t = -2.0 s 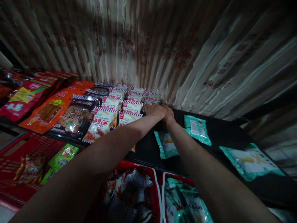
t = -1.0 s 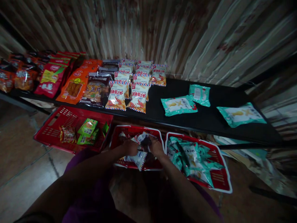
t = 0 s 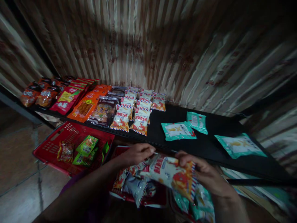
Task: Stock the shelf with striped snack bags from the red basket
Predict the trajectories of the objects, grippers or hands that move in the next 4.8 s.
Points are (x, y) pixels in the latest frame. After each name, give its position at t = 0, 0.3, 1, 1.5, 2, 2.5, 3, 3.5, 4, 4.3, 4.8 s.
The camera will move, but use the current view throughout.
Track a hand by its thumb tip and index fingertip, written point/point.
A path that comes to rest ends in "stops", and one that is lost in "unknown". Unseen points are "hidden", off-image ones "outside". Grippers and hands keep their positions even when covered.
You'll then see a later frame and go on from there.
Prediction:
striped white shrimp snack bag: (168, 173) (174, 160) (177, 136) (188, 133) (167, 130) (161, 131) (169, 144) (182, 144) (185, 143) (185, 143) (181, 135)
left hand: (149, 156)/(150, 160) (161, 140)/(163, 141) (167, 132)/(159, 125) (170, 130)/(168, 132) (154, 115)/(155, 120) (151, 115)/(151, 122) (163, 126)/(161, 135) (176, 140)/(177, 140) (175, 152)/(179, 145) (176, 149)/(178, 146) (170, 141)/(170, 145)
right hand: (180, 177)/(174, 172) (194, 159)/(187, 152) (194, 136)/(194, 136) (205, 136)/(204, 137) (169, 146)/(170, 147) (160, 150)/(159, 151) (186, 138)/(178, 138) (190, 136)/(188, 136) (196, 136)/(194, 136) (196, 136)/(193, 136) (197, 133)/(186, 131)

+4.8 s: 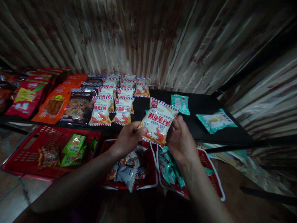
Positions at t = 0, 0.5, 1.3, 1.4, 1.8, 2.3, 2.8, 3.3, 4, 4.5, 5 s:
striped white shrimp snack bag: (158, 121) (148, 115) (149, 118) (151, 116) (143, 118) (141, 116) (148, 117) (144, 118) (140, 120) (135, 123) (141, 120)
left hand: (148, 129)/(149, 133) (144, 121)/(145, 123) (144, 120)/(140, 128) (145, 119)/(141, 126) (141, 112)/(138, 108) (140, 113)/(136, 106) (139, 113)/(135, 106) (132, 105)/(135, 112) (127, 104)/(131, 110) (120, 101)/(121, 114) (131, 106)/(133, 112)
right hand: (175, 115)/(166, 115) (156, 124)/(156, 119) (148, 131)/(152, 133) (149, 130)/(153, 131) (141, 136)/(144, 136) (152, 132)/(154, 133) (154, 138)/(156, 138) (148, 140)/(139, 140) (142, 133)/(141, 135) (136, 138)/(137, 142) (138, 136)/(137, 143)

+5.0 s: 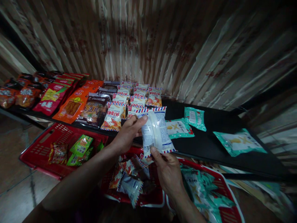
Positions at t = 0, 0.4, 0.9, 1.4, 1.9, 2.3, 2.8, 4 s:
striped white shrimp snack bag: (155, 132) (152, 128) (167, 149) (179, 138) (181, 140) (170, 126) (162, 119) (171, 128)
left hand: (147, 117)/(148, 122) (152, 123)/(150, 118) (170, 145)/(169, 135) (173, 151)/(170, 157) (175, 152)/(173, 157) (167, 139)/(164, 142) (165, 141)/(165, 136) (169, 154)/(165, 151)
right hand: (151, 148)/(149, 155) (176, 142)/(163, 141) (186, 136)/(178, 137) (204, 133)/(197, 133) (203, 132)/(198, 133) (193, 136)/(195, 134) (171, 146)/(173, 131) (180, 142)/(174, 134)

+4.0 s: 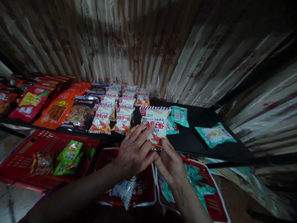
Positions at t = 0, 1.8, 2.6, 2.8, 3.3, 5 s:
striped white shrimp snack bag: (155, 126) (137, 135) (152, 106) (149, 103) (144, 101) (141, 108)
teal snack bag: (171, 126) (171, 126) (178, 127) (179, 126) (179, 127) (176, 131)
left hand: (154, 151)/(150, 149) (137, 123)/(135, 121) (154, 110)/(148, 100) (155, 114)/(151, 105) (153, 113)/(147, 104) (132, 167)/(137, 161)

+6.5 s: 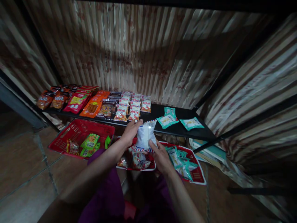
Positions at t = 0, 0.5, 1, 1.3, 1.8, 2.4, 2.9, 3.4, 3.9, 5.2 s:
striped white shrimp snack bag: (145, 135) (153, 131) (147, 135) (147, 142) (153, 140) (154, 136) (150, 141) (152, 141) (148, 139) (157, 140)
left hand: (142, 121)/(143, 125) (151, 133)/(144, 124) (147, 136)/(145, 128) (146, 146)/(149, 135) (146, 137)/(146, 131) (143, 132)/(141, 133) (141, 124)/(138, 126) (145, 123)/(143, 126) (147, 127)/(144, 125) (154, 148)/(151, 134)
right hand: (150, 141)/(147, 136) (153, 139)/(156, 131) (160, 140)/(160, 134) (157, 129)/(155, 127) (163, 134)/(162, 135) (163, 140)/(163, 141) (154, 152)/(155, 153) (154, 155)/(156, 154) (154, 156)/(155, 154) (170, 132)/(170, 132)

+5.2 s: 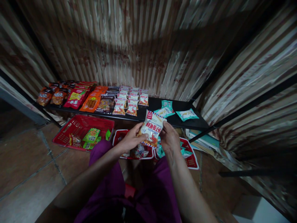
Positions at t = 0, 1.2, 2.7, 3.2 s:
striped white shrimp snack bag: (152, 128) (151, 128) (147, 118) (147, 120)
left hand: (148, 135)/(146, 123) (145, 135)/(146, 136) (144, 116)/(143, 117) (144, 117)/(144, 119)
right hand: (164, 120)/(164, 121) (157, 111)/(157, 111) (146, 128)/(149, 127) (145, 131)/(151, 130)

